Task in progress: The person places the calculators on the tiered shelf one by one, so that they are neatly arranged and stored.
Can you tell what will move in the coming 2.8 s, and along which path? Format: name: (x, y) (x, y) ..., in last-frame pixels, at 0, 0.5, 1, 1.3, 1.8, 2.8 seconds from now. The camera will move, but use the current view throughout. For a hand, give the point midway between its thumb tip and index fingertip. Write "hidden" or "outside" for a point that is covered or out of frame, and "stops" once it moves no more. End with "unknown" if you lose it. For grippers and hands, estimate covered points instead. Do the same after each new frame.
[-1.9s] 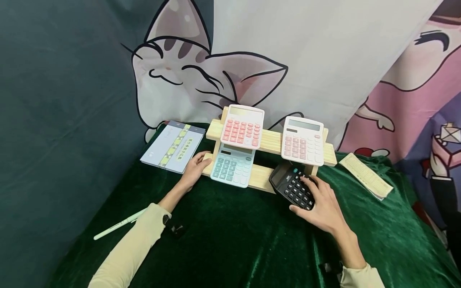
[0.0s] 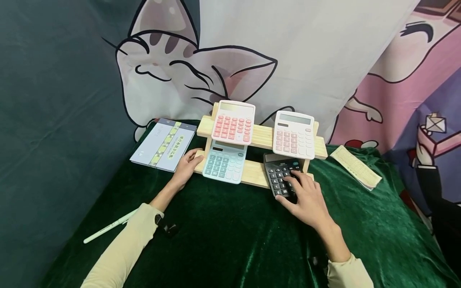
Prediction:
right hand: (281, 189) (290, 192) (283, 189) stops

